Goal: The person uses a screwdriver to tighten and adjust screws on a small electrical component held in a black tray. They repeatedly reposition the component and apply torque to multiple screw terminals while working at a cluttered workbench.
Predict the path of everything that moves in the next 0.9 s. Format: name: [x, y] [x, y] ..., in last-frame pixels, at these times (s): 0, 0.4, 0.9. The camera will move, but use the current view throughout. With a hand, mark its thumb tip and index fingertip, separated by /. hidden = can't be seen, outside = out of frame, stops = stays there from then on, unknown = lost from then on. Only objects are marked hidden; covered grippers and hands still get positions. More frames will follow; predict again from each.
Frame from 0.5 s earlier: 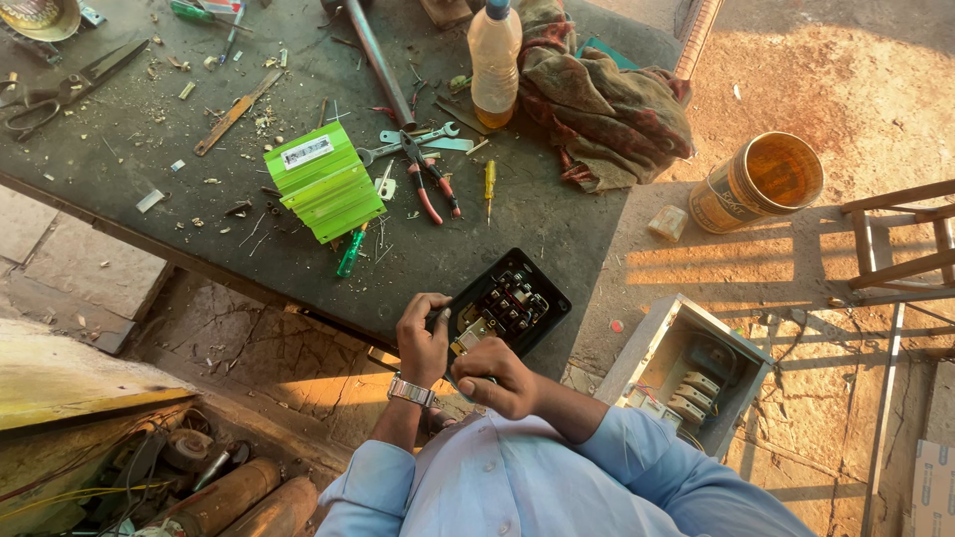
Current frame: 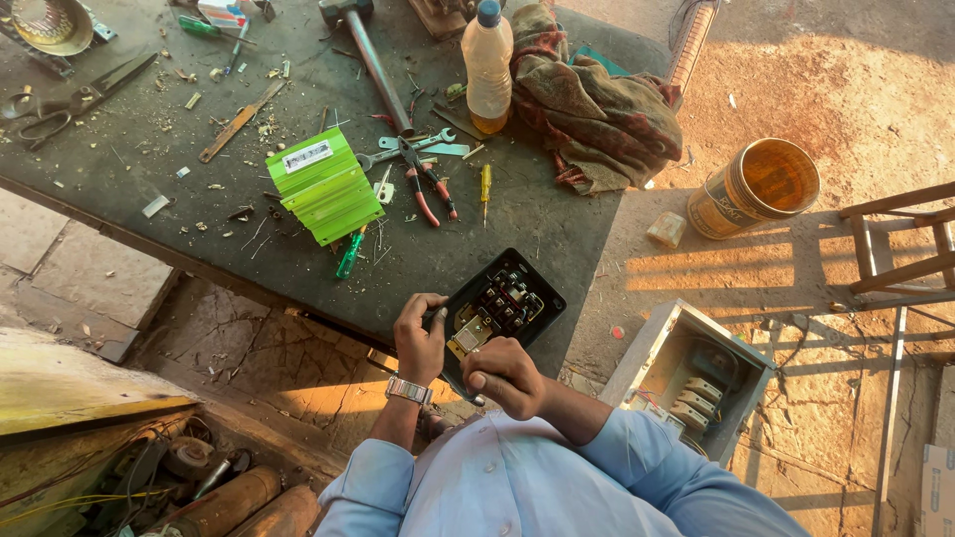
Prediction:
right hand: [472, 378]/[475, 391] [455, 359]/[446, 352] [467, 377]/[456, 358]

